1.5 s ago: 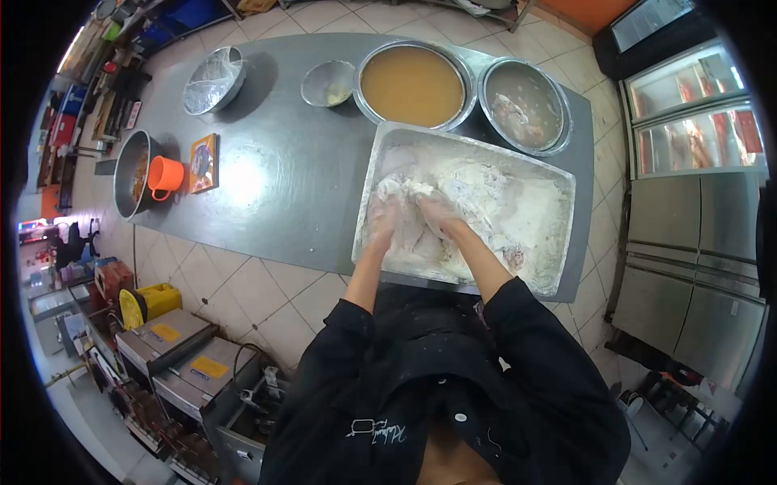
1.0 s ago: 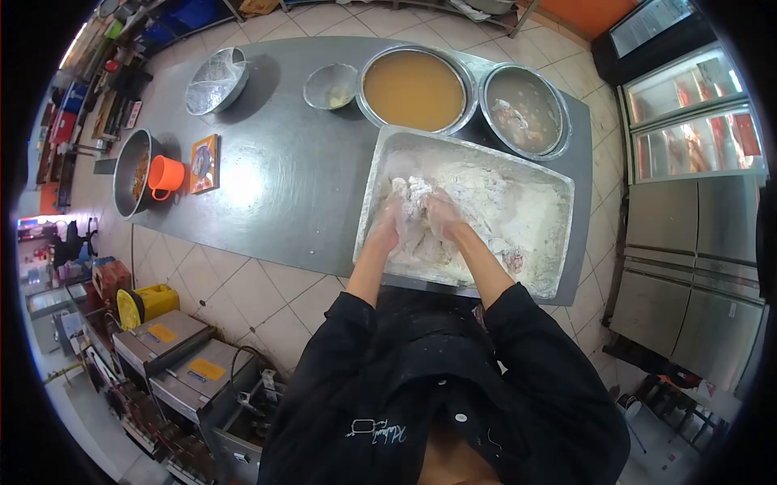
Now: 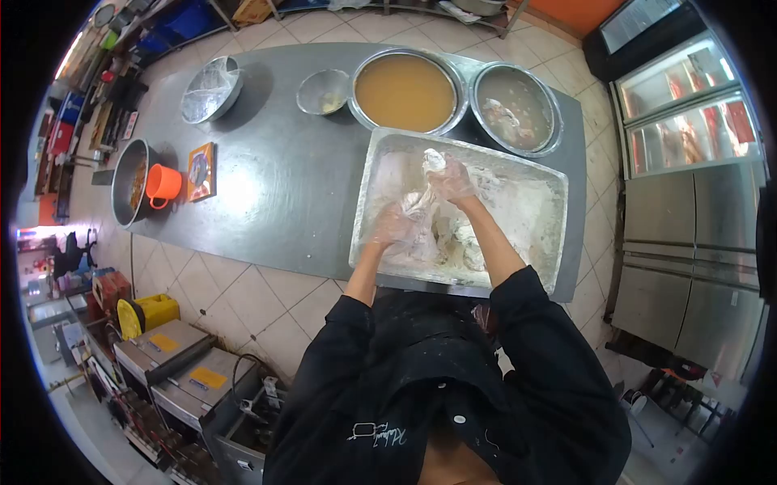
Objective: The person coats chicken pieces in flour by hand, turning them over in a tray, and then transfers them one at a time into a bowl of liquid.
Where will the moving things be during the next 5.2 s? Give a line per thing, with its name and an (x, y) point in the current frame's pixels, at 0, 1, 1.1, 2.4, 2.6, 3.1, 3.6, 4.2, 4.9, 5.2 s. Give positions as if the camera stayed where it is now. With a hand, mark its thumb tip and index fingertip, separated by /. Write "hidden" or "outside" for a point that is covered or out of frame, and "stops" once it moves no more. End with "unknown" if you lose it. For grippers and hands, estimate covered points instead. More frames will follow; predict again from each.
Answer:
flour-coated chicken piece: (433, 162) (524, 168) (530, 167) (516, 189) (523, 193) (534, 199) (580, 197) (491, 185) (414, 179) (411, 186)
left hand: (419, 207)/(416, 205) (462, 220)/(469, 207) (460, 215)/(467, 201) (462, 237)/(466, 227) (468, 239)/(469, 233) (470, 245)/(475, 234) (440, 216)/(436, 217) (428, 194)/(417, 182) (411, 191)/(395, 184) (406, 199)/(396, 194)
right hand: (429, 172)/(442, 156) (504, 173)/(512, 156) (510, 172)/(518, 156) (501, 198)/(507, 184) (508, 203)/(515, 188) (518, 206)/(527, 192) (568, 201)/(569, 197) (481, 190)/(487, 174) (420, 182)/(416, 170) (410, 191)/(414, 184)

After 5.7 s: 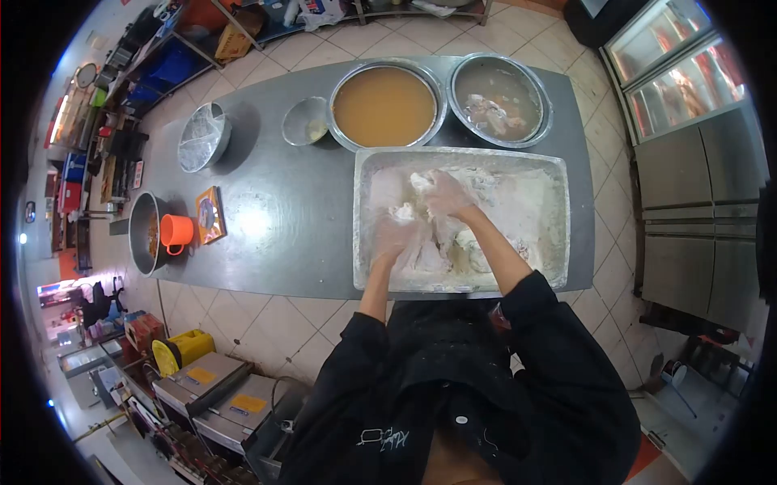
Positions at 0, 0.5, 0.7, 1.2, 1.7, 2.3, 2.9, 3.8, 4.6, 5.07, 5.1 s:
flour-coated chicken piece: (421, 183) (504, 207) (525, 214) (539, 99) (508, 76) (504, 103) (504, 103) (504, 103) hidden hidden hidden
flour-coated chicken piece: hidden hidden hidden (441, 205) (426, 218) (410, 195) (404, 195) (483, 214) (507, 95) (510, 103) (510, 103)
left hand: (414, 224)/(401, 222) (468, 211)/(467, 193) (473, 207)/(467, 190) (468, 225)/(448, 201) (437, 229)/(427, 210) (422, 204)/(413, 187) (403, 181)/(407, 176) (468, 204)/(474, 204) (431, 234)/(421, 215) (417, 221)/(408, 225) (415, 222)/(405, 228)
right hand: (425, 192)/(424, 182) (501, 203)/(493, 191) (523, 218)/(530, 200) (537, 104)/(533, 92) (510, 75)/(511, 74) (469, 231)/(472, 222) (453, 244)/(453, 227) (482, 224)/(480, 209) (507, 97)/(518, 90) (481, 192)/(490, 187) (475, 199)/(485, 195)

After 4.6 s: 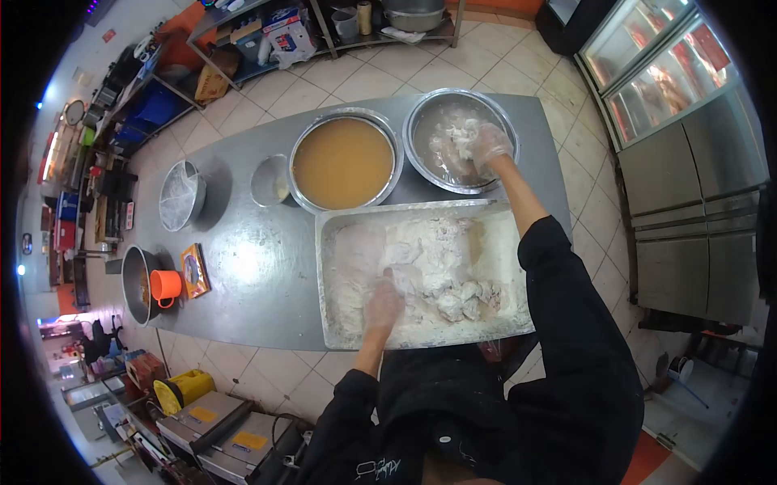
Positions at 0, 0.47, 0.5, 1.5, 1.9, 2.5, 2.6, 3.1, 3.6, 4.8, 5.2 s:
flour-coated chicken piece: hidden (371, 273) (370, 271) (378, 258) (408, 271) (412, 273) (417, 274) (503, 241) (497, 223) (470, 147) (470, 147)
left hand: (397, 288)/(387, 271) (379, 281)/(373, 283) (378, 281)/(371, 285) (385, 259)/(387, 248) (402, 263)/(409, 257) (383, 261)/(401, 257) (391, 265)/(408, 263) (380, 294)/(373, 283) (397, 309)/(387, 289) (399, 310)/(383, 301) (381, 318)/(373, 304)
right hand: (466, 139)/(478, 129) (443, 246)/(453, 239) (438, 253)/(448, 247) (419, 267)/(424, 256) (409, 288)/(416, 272) (415, 280)/(411, 265) (417, 283)/(411, 270) (491, 255)/(496, 241) (500, 228)/(496, 217) (449, 243)/(461, 232) (455, 250)/(461, 235)

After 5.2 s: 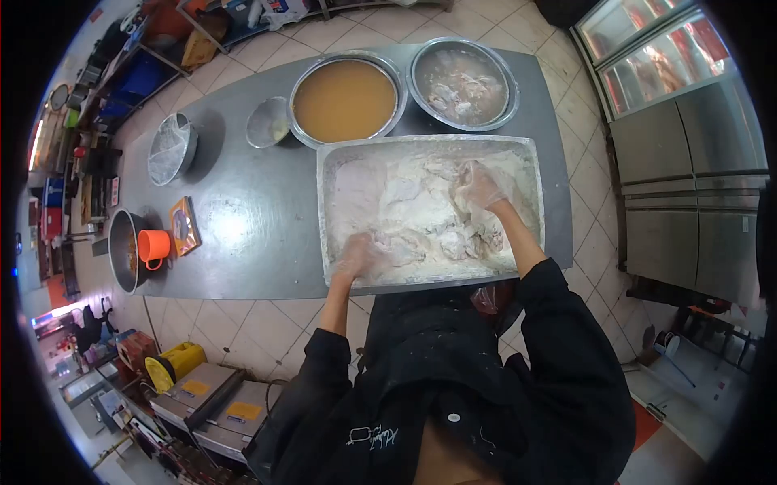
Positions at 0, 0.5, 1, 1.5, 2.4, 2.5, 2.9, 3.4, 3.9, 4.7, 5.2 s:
flour-coated chicken piece: (464, 184) (455, 180) (414, 196) (413, 198) (498, 170) (504, 147) (462, 63) (460, 85) stops
flour-coated chicken piece: hidden hidden hidden hidden hidden hidden hidden hidden (470, 207) (434, 200) (419, 195)
left hand: (384, 254)/(375, 241) (369, 227)/(364, 222) (385, 203)/(388, 201) (369, 201)/(371, 194) (405, 244)/(389, 226) (409, 243)/(389, 224) (410, 246)/(390, 238) (396, 248)/(389, 243) (408, 242)/(400, 229) (384, 214)/(392, 208) (396, 220)/(391, 205)
right hand: (459, 184)/(464, 171) (456, 181)/(459, 164) (417, 198)/(418, 190) (413, 205)/(415, 184) (501, 165)/(505, 153) (505, 141)/(507, 132) (470, 58)/(474, 38) (481, 121)/(487, 115) (463, 209)/(471, 198) (439, 203)/(440, 181) (420, 205)/(417, 192)

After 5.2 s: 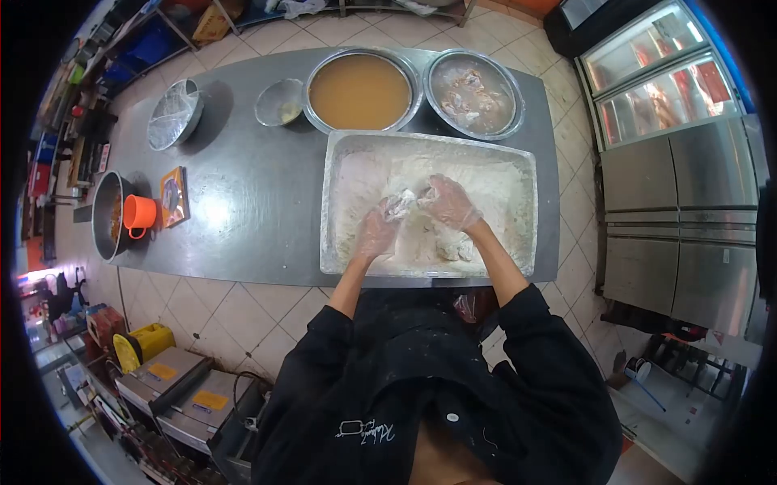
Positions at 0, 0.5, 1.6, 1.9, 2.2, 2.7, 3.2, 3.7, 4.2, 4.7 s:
flour-coated chicken piece: (424, 192) (445, 189) (493, 99) (476, 90) (473, 103) stops
flour-coated chicken piece: (398, 204) (390, 194) (404, 193) (395, 200) (384, 184) (386, 191) (388, 191) (408, 191) (405, 204) (479, 189)
left hand: (399, 212)/(395, 198) (398, 203)/(390, 186) (411, 198)/(396, 179) (403, 202)/(387, 189) (397, 191)/(390, 192) (396, 196)/(391, 192) (393, 190)/(382, 184) (407, 193)/(405, 191) (389, 186)/(390, 185) (402, 203)/(398, 200)
right hand: (426, 200)/(424, 187) (447, 199)/(455, 187) (508, 95)/(508, 86) (490, 96)/(492, 79) (501, 119)/(503, 109) (420, 203)/(435, 203) (442, 201)/(446, 186) (414, 201)/(414, 185) (419, 209)/(418, 201) (479, 187)/(481, 177)

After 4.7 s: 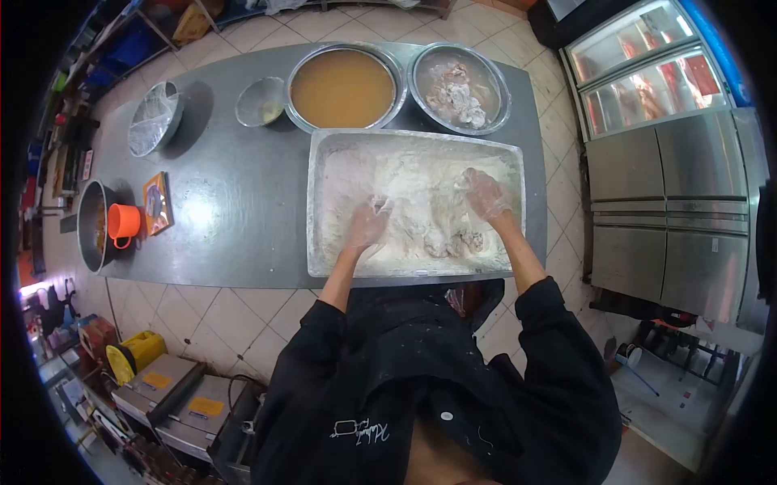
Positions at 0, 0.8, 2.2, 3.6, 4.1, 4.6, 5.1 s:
flour-coated chicken piece: (466, 186) (493, 150) (476, 83) stops
flour-coated chicken piece: (436, 246) (429, 231) (370, 203) (371, 184) (368, 179) (391, 211) (375, 194)
flour-coated chicken piece: (467, 242) (467, 242) (459, 229) (414, 183) (423, 177) (417, 192) (439, 190)
left hand: (389, 201)/(384, 199) (441, 230)/(438, 228) (384, 211)/(367, 195) (374, 180)/(358, 179) (382, 181)/(374, 175) (385, 221)/(378, 205) (380, 200)/(380, 198)
right hand: (467, 184)/(468, 173) (497, 144)/(500, 130) (464, 236)/(468, 222) (408, 186)/(413, 173) (411, 195)/(414, 172) (405, 211)/(412, 199) (431, 200)/(440, 191)

